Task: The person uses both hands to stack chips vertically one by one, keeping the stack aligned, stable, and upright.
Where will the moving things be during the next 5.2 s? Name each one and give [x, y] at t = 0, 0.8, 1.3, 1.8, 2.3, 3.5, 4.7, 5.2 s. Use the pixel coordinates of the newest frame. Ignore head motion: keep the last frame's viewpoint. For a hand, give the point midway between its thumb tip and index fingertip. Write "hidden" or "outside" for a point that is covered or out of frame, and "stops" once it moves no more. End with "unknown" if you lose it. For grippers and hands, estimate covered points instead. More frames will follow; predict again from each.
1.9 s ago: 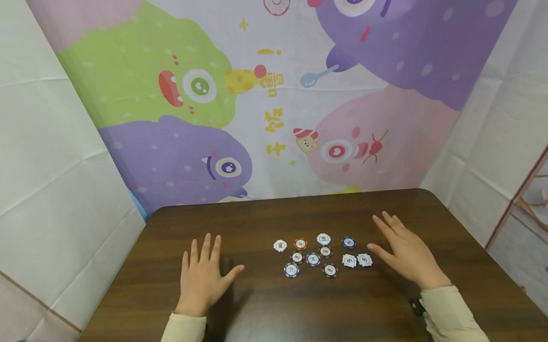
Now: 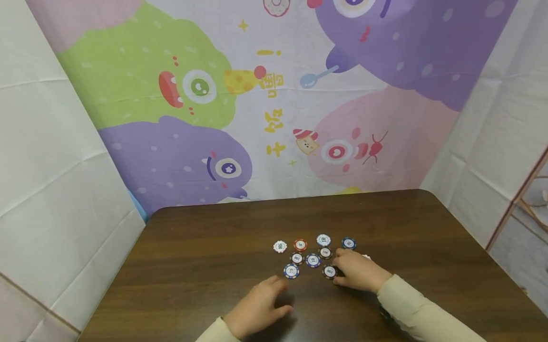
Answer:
black poker chip: [330, 272] [329, 272] [326, 280] [317, 299] [310, 310] [308, 315] stops
left hand: [288, 292] [296, 301] [297, 302] [297, 302] [297, 305] [300, 310] stops
right hand: [328, 270] [326, 270] [324, 276] [315, 295] [310, 306] [306, 305] [342, 253] [343, 258]

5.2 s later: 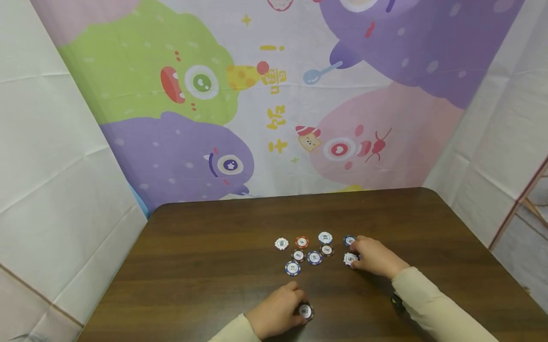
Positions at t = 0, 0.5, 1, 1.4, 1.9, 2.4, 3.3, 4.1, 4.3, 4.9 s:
white poker chip marked 5: [351, 258] [351, 259] [350, 259] [348, 258] [336, 265] [322, 281] [309, 307] stops
right hand: [344, 255] [345, 259] [345, 259] [344, 257] [331, 260] [317, 276] [307, 302] [304, 308] stops

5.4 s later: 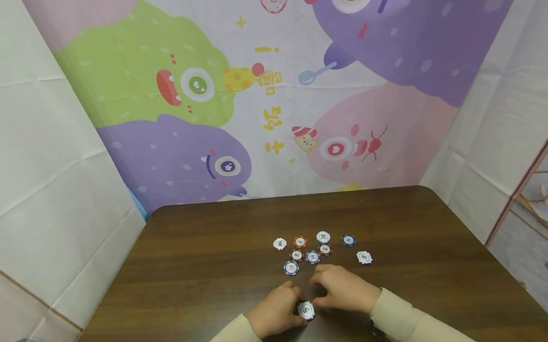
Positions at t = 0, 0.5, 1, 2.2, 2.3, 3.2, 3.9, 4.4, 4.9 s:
white poker chip marked 5: [364, 257] [364, 257] [364, 257] [362, 257] [362, 257] [342, 263] [324, 284] [318, 299] [312, 308]
right hand: [308, 289] [324, 266] [341, 252] [354, 254] [353, 254] [336, 261] [319, 280] [312, 295] [308, 302]

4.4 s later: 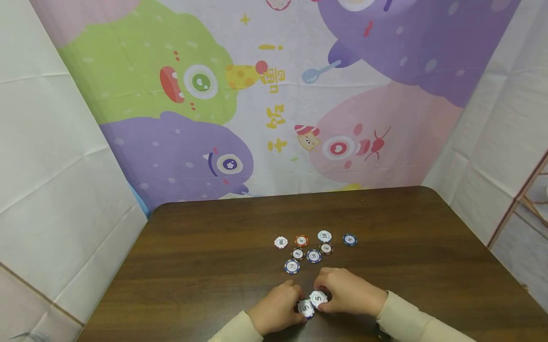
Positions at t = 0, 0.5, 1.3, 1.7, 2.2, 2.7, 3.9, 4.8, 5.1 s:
white poker chip marked 5: [319, 298] [313, 306] [308, 308] stops
right hand: [313, 294] [308, 301] [304, 304] [303, 304] [305, 290] [318, 254] [339, 234] stops

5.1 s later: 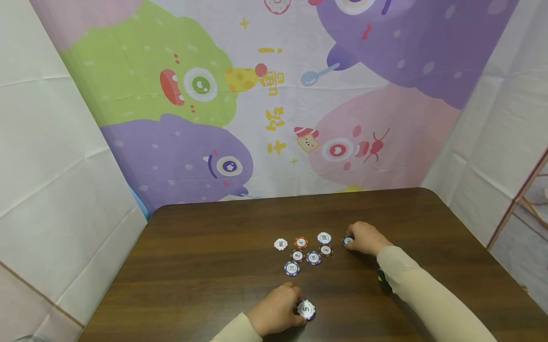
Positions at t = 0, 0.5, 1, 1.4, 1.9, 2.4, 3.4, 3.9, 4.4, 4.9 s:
teal-blue poker chip: [348, 241] [341, 247] [327, 262] [318, 280] [312, 304] [308, 308] stops
right hand: [342, 239] [335, 244] [321, 259] [313, 276] [309, 300] [303, 304] [301, 304] [305, 287] [307, 263] [307, 254]

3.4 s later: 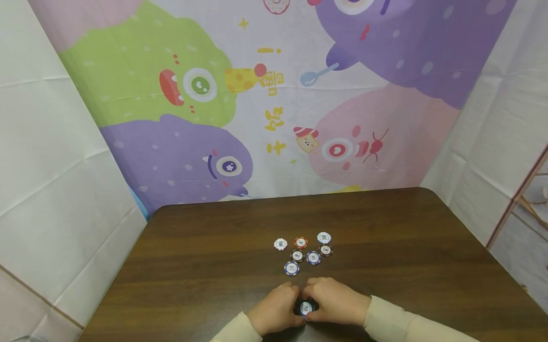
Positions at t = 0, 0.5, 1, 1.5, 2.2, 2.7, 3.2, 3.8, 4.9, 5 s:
purple poker chip: [313, 257] [313, 257] [313, 257] [313, 258] [313, 258] [313, 259] [313, 260] [312, 274] [309, 301] [309, 302]
right hand: [301, 304] [305, 287] [307, 263] [307, 254] [306, 254] [307, 256] [308, 258] [307, 269] [304, 297] [303, 299]

